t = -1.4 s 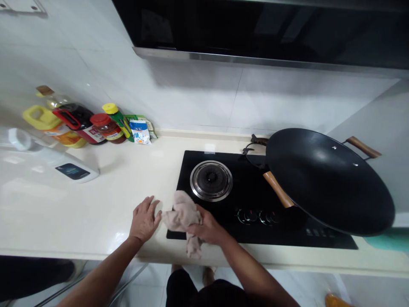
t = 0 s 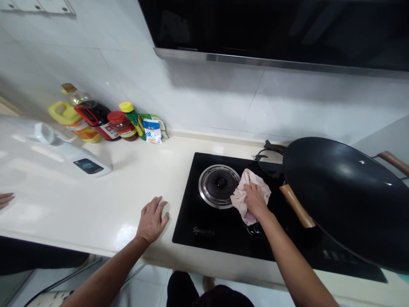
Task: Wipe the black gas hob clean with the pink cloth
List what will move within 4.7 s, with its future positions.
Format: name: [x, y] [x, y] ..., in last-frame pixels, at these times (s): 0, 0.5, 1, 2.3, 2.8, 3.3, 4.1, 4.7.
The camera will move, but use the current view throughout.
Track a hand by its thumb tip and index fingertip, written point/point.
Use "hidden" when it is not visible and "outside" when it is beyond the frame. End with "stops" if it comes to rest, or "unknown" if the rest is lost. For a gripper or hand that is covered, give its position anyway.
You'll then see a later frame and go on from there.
pink cloth: [250, 194] [251, 180] [265, 204] [297, 259] [292, 228] [281, 212] [266, 196] [237, 209]
right hand: [248, 195]/[243, 189] [248, 180]/[250, 169] [264, 200]/[269, 191] [302, 261]/[301, 244] [295, 221]/[293, 210] [270, 216]/[265, 218] [263, 204]/[262, 205] [221, 221]/[220, 216]

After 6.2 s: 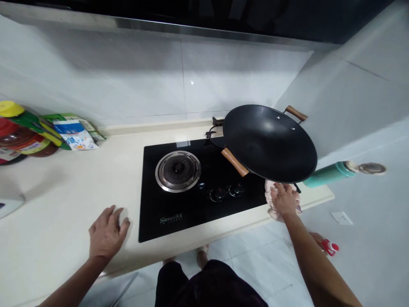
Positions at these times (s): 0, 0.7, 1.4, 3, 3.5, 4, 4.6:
pink cloth: [280, 199] [178, 241] [200, 202] hidden hidden hidden [180, 205]
right hand: [273, 188]/[274, 184] [168, 255]/[171, 244] [197, 221]/[200, 207] unknown

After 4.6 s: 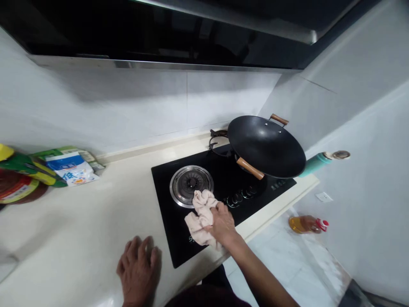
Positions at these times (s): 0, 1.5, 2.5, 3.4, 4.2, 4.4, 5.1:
pink cloth: [203, 218] [190, 163] [203, 164] [181, 161] [138, 169] [158, 160] [201, 147]
left hand: [152, 249]/[149, 240] [152, 229]/[153, 220] [204, 168]/[201, 155] [182, 161]/[180, 156] [141, 167]/[135, 164] [164, 159]/[159, 156] [208, 149]/[205, 145]
right hand: [207, 226]/[210, 212] [213, 160]/[210, 159] [219, 173]/[222, 169] stops

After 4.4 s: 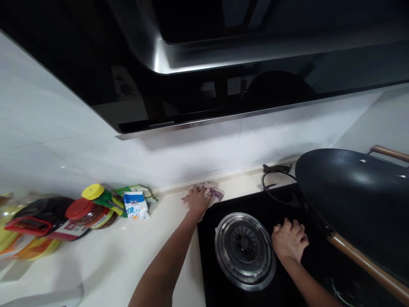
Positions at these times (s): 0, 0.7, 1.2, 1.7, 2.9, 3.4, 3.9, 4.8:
pink cloth: [204, 195] [252, 182] [232, 194] [269, 212] [211, 243] [255, 213] [246, 233] [224, 280]
left hand: [210, 195]/[206, 190] [262, 186]/[257, 179] [240, 193]/[238, 188] [277, 225]/[276, 215] [212, 238]/[213, 230] [261, 224]/[265, 216] unknown

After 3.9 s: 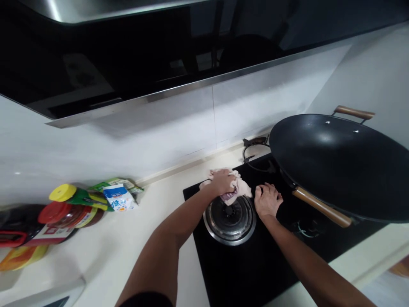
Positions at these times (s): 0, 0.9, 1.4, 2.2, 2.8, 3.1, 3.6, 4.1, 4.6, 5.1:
pink cloth: [230, 204] [213, 245] [248, 254] [225, 261] [208, 195] [240, 175] [216, 182] [206, 245] [252, 247] [251, 261]
right hand: [259, 188]/[258, 187] [256, 189]/[258, 187] [257, 188]/[257, 187] [255, 190]/[257, 188] [254, 190]/[257, 187] [255, 187]/[256, 187] [256, 188]/[257, 188] [257, 188]/[258, 187] [256, 189]/[258, 187] [232, 244]/[226, 237]

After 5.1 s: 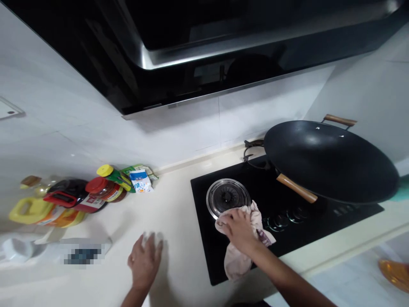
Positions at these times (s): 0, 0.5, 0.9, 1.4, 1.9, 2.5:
pink cloth: [243, 236] [258, 217] [257, 192] [258, 210] [261, 214] [249, 183]
left hand: [159, 243]/[155, 235] [152, 249]/[148, 242] stops
right hand: [229, 222]/[224, 218] [253, 195]/[251, 193] [250, 167]/[250, 168] [246, 189]/[245, 186] [252, 218]/[248, 195] [231, 181]/[233, 173]

